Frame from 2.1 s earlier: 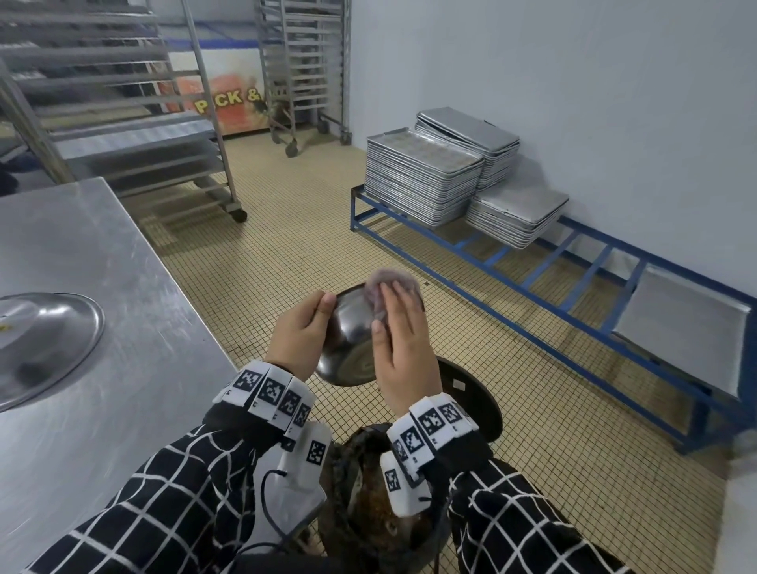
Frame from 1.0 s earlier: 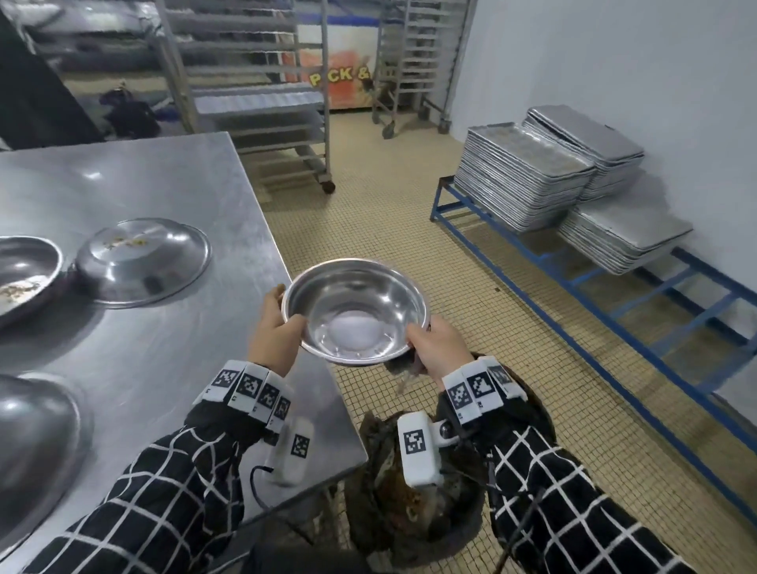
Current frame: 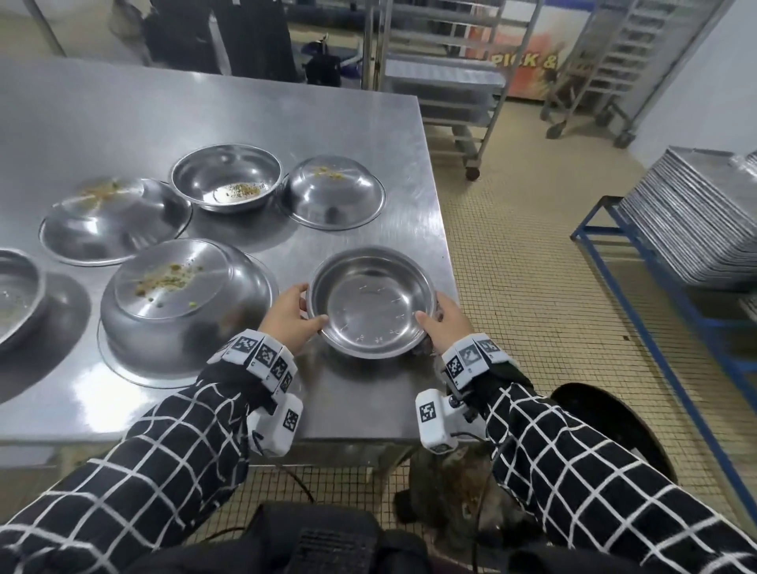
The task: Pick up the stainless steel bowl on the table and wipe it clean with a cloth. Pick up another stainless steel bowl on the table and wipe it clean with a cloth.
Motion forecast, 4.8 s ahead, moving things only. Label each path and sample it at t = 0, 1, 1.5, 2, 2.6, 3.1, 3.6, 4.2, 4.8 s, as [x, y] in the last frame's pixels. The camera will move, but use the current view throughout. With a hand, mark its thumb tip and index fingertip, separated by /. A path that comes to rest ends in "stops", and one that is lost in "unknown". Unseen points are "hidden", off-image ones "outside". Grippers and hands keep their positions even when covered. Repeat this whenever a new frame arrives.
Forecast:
stainless steel bowl: [371, 302] [423, 253] stops
stainless steel bowl with sticker: [226, 178] [226, 178] [234, 183] [229, 172] [281, 112] [505, 210] [651, 336] [672, 374] [683, 343]
small greyish-purple cloth: hidden [303, 210] [275, 203] [262, 193] [341, 126] [537, 313] [723, 479] [728, 345] [703, 329]
left hand: [329, 317]/[315, 285] [181, 202]/[177, 203] [189, 194]/[179, 206] [198, 186]/[184, 185] [233, 121]/[210, 98] [436, 223]/[441, 210] [612, 302]/[610, 278] [681, 308]/[697, 301] [710, 278]/[726, 269]
right hand: [415, 313]/[417, 298] [297, 184]/[296, 178] [267, 171]/[275, 180] [258, 169]/[270, 172] [322, 135]/[335, 130] [549, 275]/[560, 275] [756, 439]/[749, 435] [719, 354]/[737, 329] [720, 341]/[732, 316]

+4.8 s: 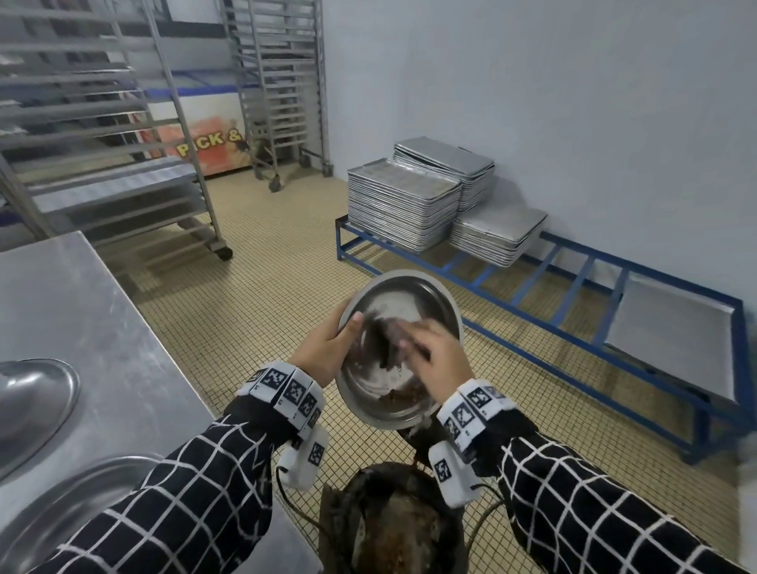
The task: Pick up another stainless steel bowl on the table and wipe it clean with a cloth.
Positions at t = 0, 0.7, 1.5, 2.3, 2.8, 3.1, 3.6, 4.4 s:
stainless steel bowl with sticker: [396, 348] [409, 301] [407, 327] [393, 288] [392, 301] [396, 302] [397, 295] [397, 291]
small greyish-purple cloth: [394, 336] [396, 344] [396, 298] [394, 362] [418, 295] [401, 314] [391, 362] [395, 334]
left hand: [362, 309]/[370, 293] [374, 288]/[375, 255] [375, 297]/[382, 280] [362, 279]/[360, 253] [346, 283]/[346, 268] [349, 283]/[349, 269] [356, 279]/[355, 255] [356, 267]/[359, 248]
right hand: [406, 339]/[402, 315] [405, 355]/[389, 339] [394, 301]/[388, 287] [402, 363]/[387, 354] [426, 294]/[423, 281] [411, 323]/[404, 303] [397, 358]/[383, 349] [381, 363]/[373, 339]

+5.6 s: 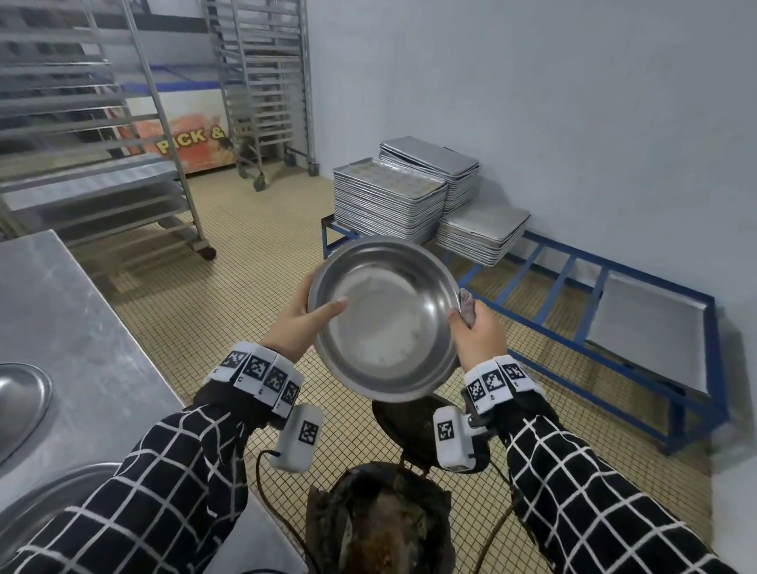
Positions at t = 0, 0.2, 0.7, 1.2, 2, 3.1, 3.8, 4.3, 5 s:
stainless steel bowl with sticker: [386, 318] [385, 294] [357, 300] [376, 304] [376, 318] [385, 291] [372, 324] [364, 322] [378, 361]
small greyish-purple cloth: [466, 308] [468, 307] [437, 334] [353, 349] [407, 342] [461, 315] [338, 362] [344, 363] [441, 323]
left hand: [347, 303]/[339, 271] [349, 310]/[330, 268] [310, 307]/[307, 279] [320, 293]/[325, 282] [329, 303]/[334, 284] [365, 335]/[333, 291] [321, 302]/[318, 288] [312, 294]/[305, 281] [328, 320]/[336, 320]
right hand: [452, 309]/[455, 315] [453, 306]/[456, 309] [436, 324]/[435, 322] [348, 385]/[343, 356] [396, 369]/[395, 341] [443, 320]/[454, 303] [329, 395]/[323, 369] [332, 393]/[325, 371] [421, 346]/[443, 306]

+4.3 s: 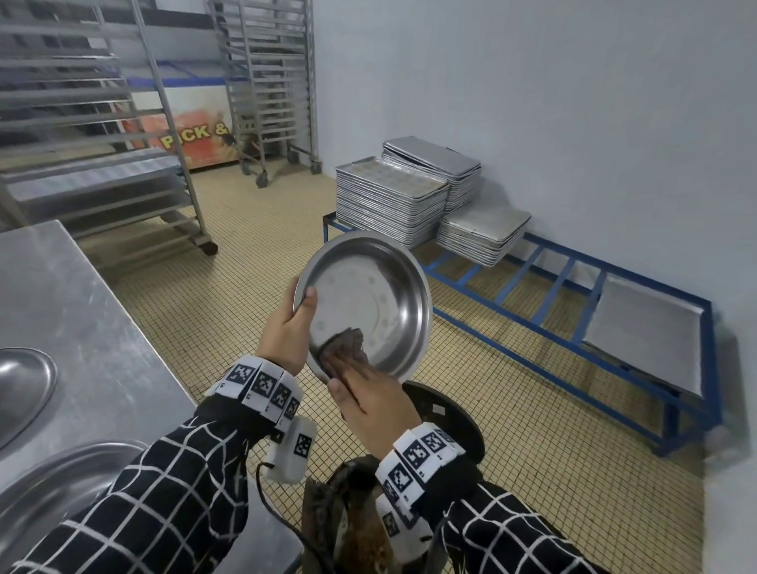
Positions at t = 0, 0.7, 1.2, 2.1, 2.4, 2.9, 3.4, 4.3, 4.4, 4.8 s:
stainless steel bowl with sticker: [363, 311] [376, 350] [391, 313] [366, 316] [361, 318] [362, 319] [372, 345] [387, 327] [389, 345] [384, 333]
small greyish-purple cloth: [343, 350] [438, 315] [468, 317] [384, 341] [354, 357] [358, 356] [427, 292] [460, 312] stops
left hand: [314, 283]/[307, 271] [328, 309]/[336, 310] [337, 316]/[324, 288] [319, 305]/[314, 280] [314, 301]/[316, 278] [317, 298]/[321, 277] [328, 316]/[340, 316] [344, 305]/[338, 289] [347, 306]/[345, 297] [327, 302]/[340, 311]
right hand: [331, 379]/[325, 359] [418, 337]/[440, 299] [454, 322]/[459, 317] [368, 354]/[371, 328] [347, 390]/[340, 369] [357, 380]/[348, 373] [417, 324]/[423, 291] [448, 311]/[448, 309] stops

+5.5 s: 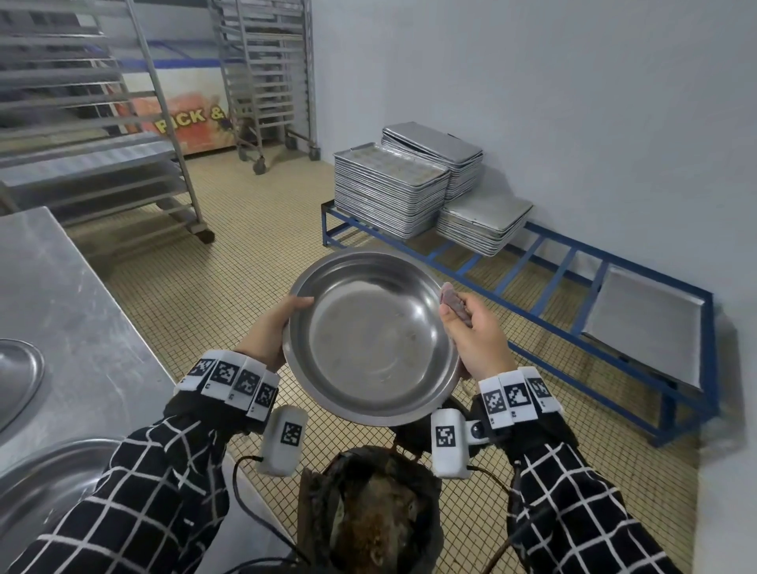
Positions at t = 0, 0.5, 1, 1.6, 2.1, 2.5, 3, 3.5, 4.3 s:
stainless steel bowl with sticker: [373, 336] [382, 290] [374, 329] [385, 293] [377, 337] [376, 282] [370, 329] [385, 289] [367, 307]
small greyish-purple cloth: [454, 303] [464, 310] [461, 302] [469, 310] [462, 300] [460, 304] [456, 293] [466, 306] [454, 308]
left hand: [311, 296]/[328, 314] [326, 297]/[341, 296] [310, 303]/[332, 305] [347, 306]/[334, 290] [310, 300]/[324, 317] [329, 294]/[315, 279] [305, 294]/[317, 312] [337, 310]/[321, 287] [303, 289]/[321, 294]
right hand: [444, 301]/[440, 301] [452, 305]/[455, 303] [448, 304]/[446, 299] [457, 307]/[459, 300] [450, 299]/[447, 302] [446, 300]/[449, 301] [444, 295]/[440, 301] [451, 304]/[456, 301] [441, 309]/[439, 309]

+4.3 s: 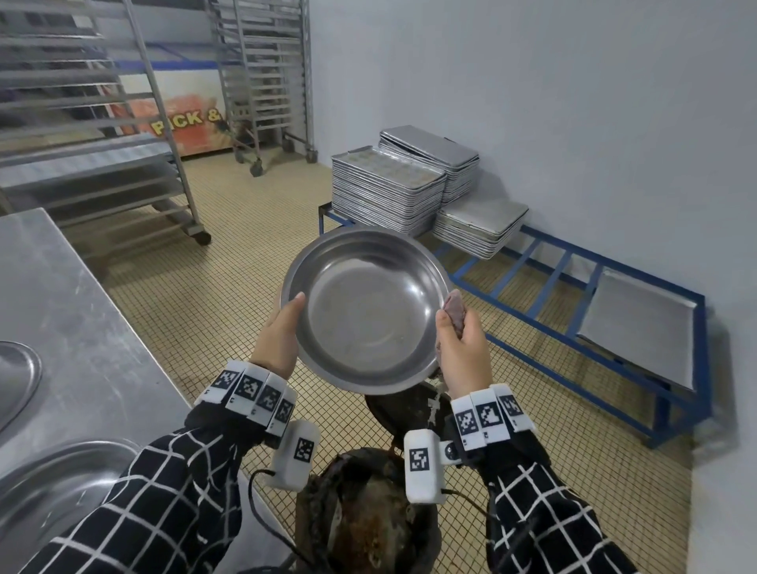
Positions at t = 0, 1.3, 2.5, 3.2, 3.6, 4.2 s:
stainless steel bowl with sticker: [368, 309] [342, 291] [377, 302] [380, 302] [374, 302] [372, 314]
small greyish-purple cloth: [454, 310] [388, 332] [387, 286] [391, 272] [431, 283] [435, 275]
left hand: [305, 291]/[322, 295] [286, 284]/[272, 259] [322, 276]/[340, 286] [328, 277]/[348, 282] [316, 275]/[336, 276] [329, 273]/[343, 291]
right hand: [441, 310]/[439, 311] [388, 333]/[383, 321] [366, 318]/[383, 274] [367, 314]/[381, 268] [416, 306]/[438, 275] [440, 284]/[440, 265]

